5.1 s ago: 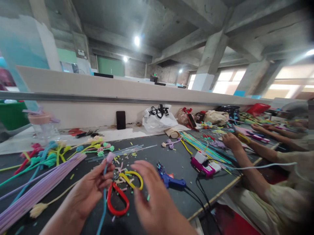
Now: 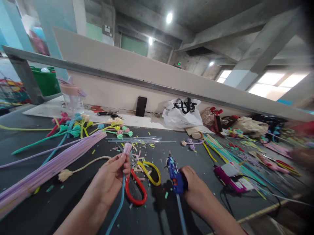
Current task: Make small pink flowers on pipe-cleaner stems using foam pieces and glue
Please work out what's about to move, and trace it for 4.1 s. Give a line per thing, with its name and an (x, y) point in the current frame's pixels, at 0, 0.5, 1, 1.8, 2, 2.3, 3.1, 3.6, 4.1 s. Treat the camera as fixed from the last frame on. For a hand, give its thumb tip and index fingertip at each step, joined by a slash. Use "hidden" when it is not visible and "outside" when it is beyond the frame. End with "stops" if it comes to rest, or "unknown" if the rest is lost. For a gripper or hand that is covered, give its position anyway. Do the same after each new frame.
pink flower on blue pipe-cleaner stem: (128, 149) (124, 147) (123, 147) (131, 150) (134, 152) (138, 156) (129, 148) (128, 150) (131, 152)
left hand: (127, 156)/(128, 156) (122, 156)/(124, 154) (124, 154)/(124, 154) (130, 157)/(130, 157) (132, 159)/(133, 158) (137, 161)/(138, 162) (126, 155)/(127, 156) (127, 156)/(126, 155) (129, 159)/(129, 159)

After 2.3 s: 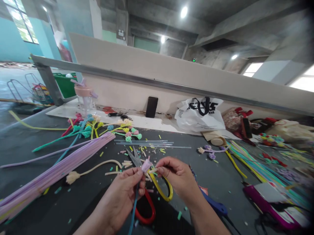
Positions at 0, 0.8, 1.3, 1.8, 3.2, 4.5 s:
pink flower on blue pipe-cleaner stem: (146, 166) (135, 156) (134, 158) (138, 161) (140, 165) (136, 161)
left hand: (144, 172)/(145, 174) (132, 164)/(132, 165) (133, 165)/(132, 164) (135, 169)/(135, 169) (142, 171)/(140, 174) (136, 169)/(134, 170)
right hand: (158, 167)/(156, 168) (156, 162)/(152, 163) (149, 164)/(148, 166) (154, 164)/(156, 162) (145, 162)/(146, 158) (154, 166)/(152, 164)

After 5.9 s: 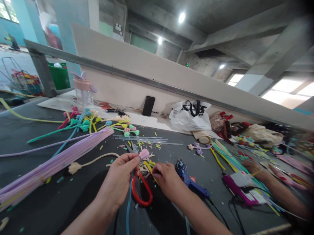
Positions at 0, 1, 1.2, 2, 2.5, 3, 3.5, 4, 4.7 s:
short pink pipe-cleaner piece: hidden (168, 140) (158, 144) (153, 152) (150, 151) (156, 150) (154, 154) (154, 152) (152, 154)
right hand: (155, 174)/(153, 176) (169, 139)/(170, 143) (162, 144)/(165, 148) (155, 151)/(155, 157) (154, 150)/(154, 154) (163, 148)/(163, 150) (155, 153)/(156, 155) (158, 151)/(157, 154) (155, 154)/(156, 158)

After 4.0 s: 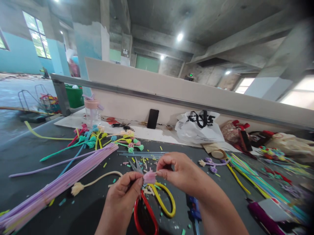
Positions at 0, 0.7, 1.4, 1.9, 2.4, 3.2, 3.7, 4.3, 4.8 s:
pink flower on blue pipe-cleaner stem: (149, 178) (148, 176) (147, 176) (148, 177) (147, 177) (166, 144) (180, 143) (181, 144) (169, 148)
left hand: (144, 179)/(143, 180) (143, 177)/(143, 179) (142, 177)/(142, 178) (144, 178)/(143, 179) (142, 177)/(142, 177) (165, 150)/(162, 147) (175, 144)/(175, 145) (179, 145)/(175, 151) (169, 153)/(167, 157)
right hand: (159, 173)/(158, 176) (156, 175)/(157, 180) (154, 173)/(156, 181) (156, 172)/(157, 180) (154, 175)/(155, 180) (175, 158)/(159, 152) (175, 149)/(165, 140) (176, 149)/(166, 143) (164, 154)/(154, 150)

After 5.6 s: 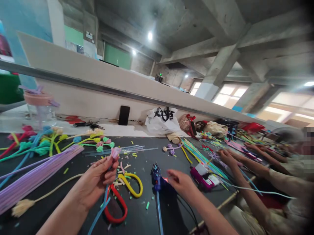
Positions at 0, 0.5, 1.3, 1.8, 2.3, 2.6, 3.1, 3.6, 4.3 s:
pink flower on blue pipe-cleaner stem: (116, 153) (116, 153) (100, 146) (93, 140) (106, 144) (109, 147) stops
blue hot glue gun: (161, 181) (160, 183) (154, 181) stops
scissors with red and yellow handles: (120, 186) (120, 186) (120, 181) (127, 168) (120, 164) (121, 165) (121, 164) (134, 161) (121, 168)
left hand: (115, 160)/(117, 161) (115, 159)/(116, 162) (100, 151)/(102, 154) (93, 145)/(96, 149) (104, 153)/(104, 151) (107, 154)/(106, 153) (107, 154)/(107, 153) (105, 152)/(109, 155) (107, 154)/(105, 154)
right hand: (170, 178)/(165, 172) (170, 189)/(162, 176) (123, 187)/(122, 170) (124, 172)/(127, 153) (127, 175)/(124, 155) (127, 176)/(123, 157) (129, 174)/(125, 156) (132, 167)/(136, 153) (129, 183)/(125, 160)

